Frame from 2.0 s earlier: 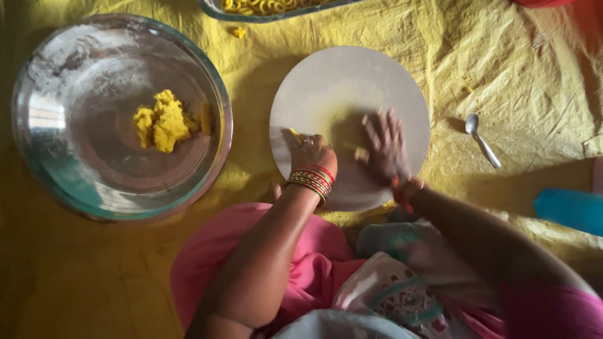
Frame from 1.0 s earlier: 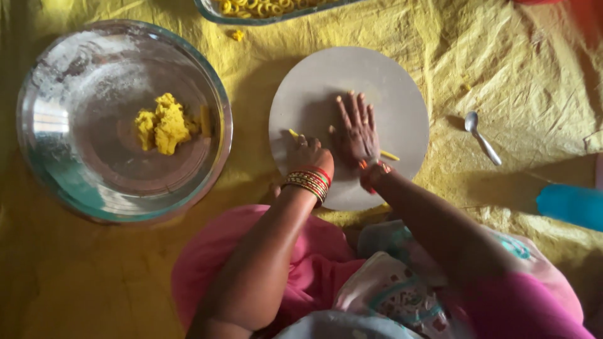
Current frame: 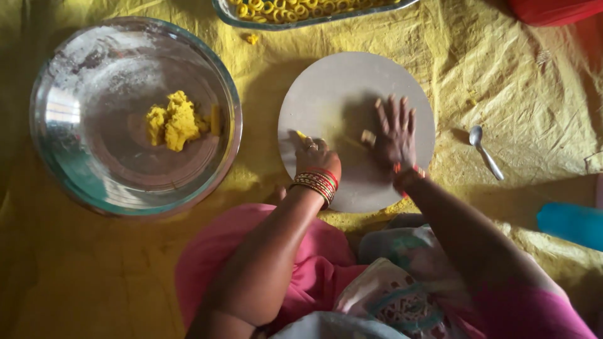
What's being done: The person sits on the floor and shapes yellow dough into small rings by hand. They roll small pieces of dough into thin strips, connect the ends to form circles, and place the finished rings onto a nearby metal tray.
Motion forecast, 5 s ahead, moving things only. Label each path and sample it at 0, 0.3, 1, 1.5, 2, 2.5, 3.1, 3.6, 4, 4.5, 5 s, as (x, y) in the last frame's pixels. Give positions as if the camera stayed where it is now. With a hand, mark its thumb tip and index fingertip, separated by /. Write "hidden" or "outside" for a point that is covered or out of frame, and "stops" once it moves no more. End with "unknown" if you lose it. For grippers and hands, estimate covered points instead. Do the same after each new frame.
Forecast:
yellow dough strip shaped into a ring: (377, 143) (378, 136) (380, 134) (378, 134) (370, 154) (371, 158) (365, 145) (361, 155) (366, 136) (382, 126) (376, 134)
short thick yellow dough piece: (301, 136) (302, 136) (305, 139) (302, 137) (300, 135) (301, 136) (302, 137) (300, 137) (304, 134) (307, 139) (349, 158)
left hand: (329, 166)/(325, 160) (332, 163)/(329, 157) (335, 165)/(330, 158) (329, 161)/(325, 157) (328, 160)/(323, 154) (328, 163)/(324, 158) (330, 162)/(326, 157) (328, 163)/(323, 157) (329, 162)/(324, 155) (335, 158)/(333, 157) (335, 152)/(337, 149)
right hand: (363, 136)/(379, 103) (374, 106)/(399, 75) (384, 106)/(408, 74) (378, 104)/(391, 73) (350, 144)/(362, 107) (346, 154)/(356, 116) (361, 143)/(376, 104) (360, 152)/(370, 113) (367, 129)/(382, 88) (392, 105)/(398, 92) (405, 139)/(405, 131)

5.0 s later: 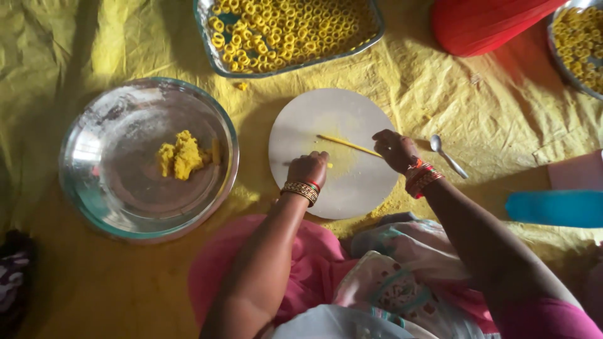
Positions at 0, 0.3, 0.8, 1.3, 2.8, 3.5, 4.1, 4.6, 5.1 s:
yellow dough strip shaped into a ring: (353, 146) (351, 138) (339, 136) (339, 148) (349, 142) (363, 131) (366, 130) stops
left hand: (321, 162)/(322, 160) (328, 170)/(326, 161) (331, 165)/(328, 150) (334, 165)/(336, 139) (349, 151)/(344, 146) (333, 131)/(330, 133) (335, 136)/(331, 135) stops
right hand: (378, 146)/(377, 140) (376, 150)/(377, 136) (368, 138)/(369, 139) (353, 159)/(348, 158) (356, 146)/(350, 136) (375, 131)/(363, 137) (374, 134)/(367, 137) (373, 135)/(365, 134) (375, 130)/(367, 132)

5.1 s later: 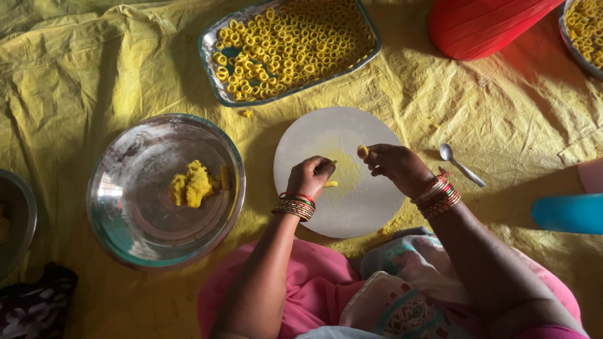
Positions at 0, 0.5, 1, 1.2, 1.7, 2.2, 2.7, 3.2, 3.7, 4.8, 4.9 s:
yellow dough strip shaped into a ring: (363, 152) (376, 171) hidden hidden hidden hidden hidden hidden hidden hidden hidden
short thick yellow dough piece: (330, 184) (330, 184) (330, 184) (330, 184) (330, 184) (330, 184) (332, 180) hidden hidden (292, 159) (292, 158)
yellow dough strip shaped into a ring: hidden hidden hidden hidden (307, 188) (360, 176) (360, 169) (367, 175) (366, 179) (352, 176) (351, 170)
left hand: (333, 166)/(330, 165) (333, 173)/(329, 172) (334, 178)/(329, 178) (336, 175)/(331, 175) (361, 197)/(352, 172) (331, 184)/(327, 171) (327, 188)/(327, 189) (314, 175)/(314, 174) stops
right hand: (370, 154)/(365, 157) (378, 175)/(376, 170) (328, 86)/(318, 75) (326, 84)/(322, 76) (366, 187)/(362, 186) (387, 173)/(381, 166) (365, 124)/(372, 103) (326, 167)/(330, 137) (324, 173)/(333, 142) (340, 168)/(341, 141) (350, 147)/(352, 128)

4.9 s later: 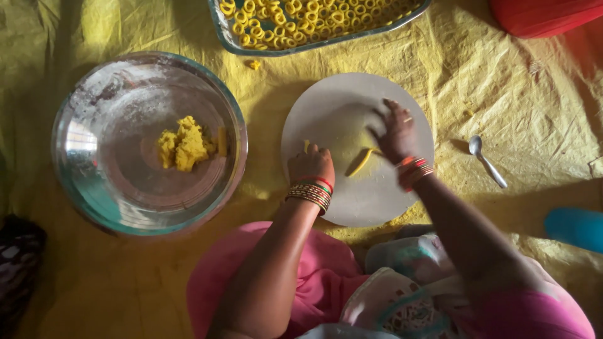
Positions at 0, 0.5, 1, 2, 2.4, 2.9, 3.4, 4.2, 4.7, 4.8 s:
short thick yellow dough piece: (306, 147) (331, 168) stops
yellow dough strip shaped into a ring: (364, 158) (369, 161) (389, 176) (394, 170) (395, 172) (409, 168) (417, 163) (417, 159) stops
left hand: (323, 159)/(323, 158) (357, 181)/(348, 156) (384, 179)/(379, 169) (389, 183)/(384, 179) (382, 167)/(382, 168) (365, 149)/(367, 152) (367, 153)/(366, 153) stops
right hand: (365, 128)/(372, 107) (380, 164)/(379, 157) (402, 195)/(403, 184) (400, 181)/(396, 167) (402, 176)/(399, 172) (415, 175)/(407, 176) (420, 170)/(413, 170) (434, 164)/(417, 164) (429, 166)/(417, 165) (433, 160)/(417, 165)

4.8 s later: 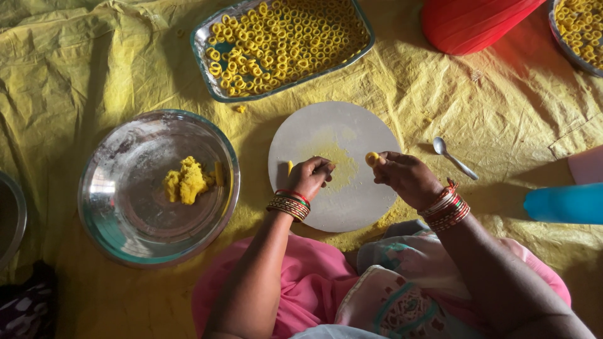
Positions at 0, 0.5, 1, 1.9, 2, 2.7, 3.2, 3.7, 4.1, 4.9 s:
yellow dough strip shaped into a ring: (372, 158) (374, 156) (372, 156) (376, 154) (376, 157) (361, 170) (360, 189) (359, 203) hidden hidden
small thin yellow dough strip: hidden hidden hidden hidden hidden (342, 156) (339, 166) (317, 152) (320, 167) (351, 183)
left hand: (334, 166)/(332, 168) (333, 167)/(332, 170) (332, 166)/(330, 170) (332, 168)/(330, 172) (332, 168)/(331, 172) (336, 160)/(346, 163) (341, 169)/(338, 172) (321, 155)/(317, 156) (324, 168)/(318, 167) (332, 174)/(322, 167)
right hand: (385, 159)/(375, 166) (384, 159)/(372, 162) (386, 156)/(376, 161) (386, 157)/(375, 159) (384, 164)/(375, 162) (376, 163)/(362, 170) (376, 200)/(377, 204) (358, 206)/(354, 197) (352, 176)/(355, 172) (363, 184)/(360, 178)

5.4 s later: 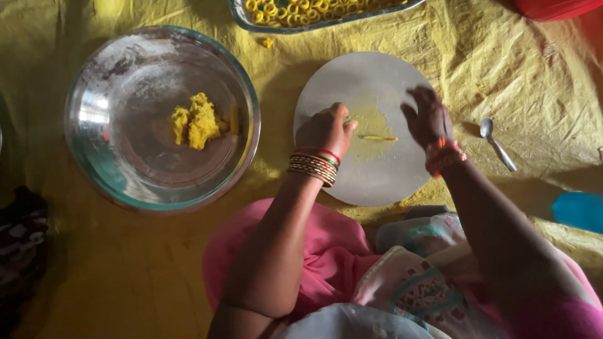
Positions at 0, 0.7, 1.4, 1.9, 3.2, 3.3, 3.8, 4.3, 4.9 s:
left hand: (355, 122)/(344, 114) (362, 126)/(349, 120) stops
right hand: (403, 106)/(408, 90) (351, 136)/(352, 105) (329, 196)/(336, 161) (349, 160)/(358, 127) (359, 132)/(363, 100) (359, 126)/(375, 93) (362, 131)/(363, 100) (362, 127)/(371, 95) (395, 124)/(398, 121)

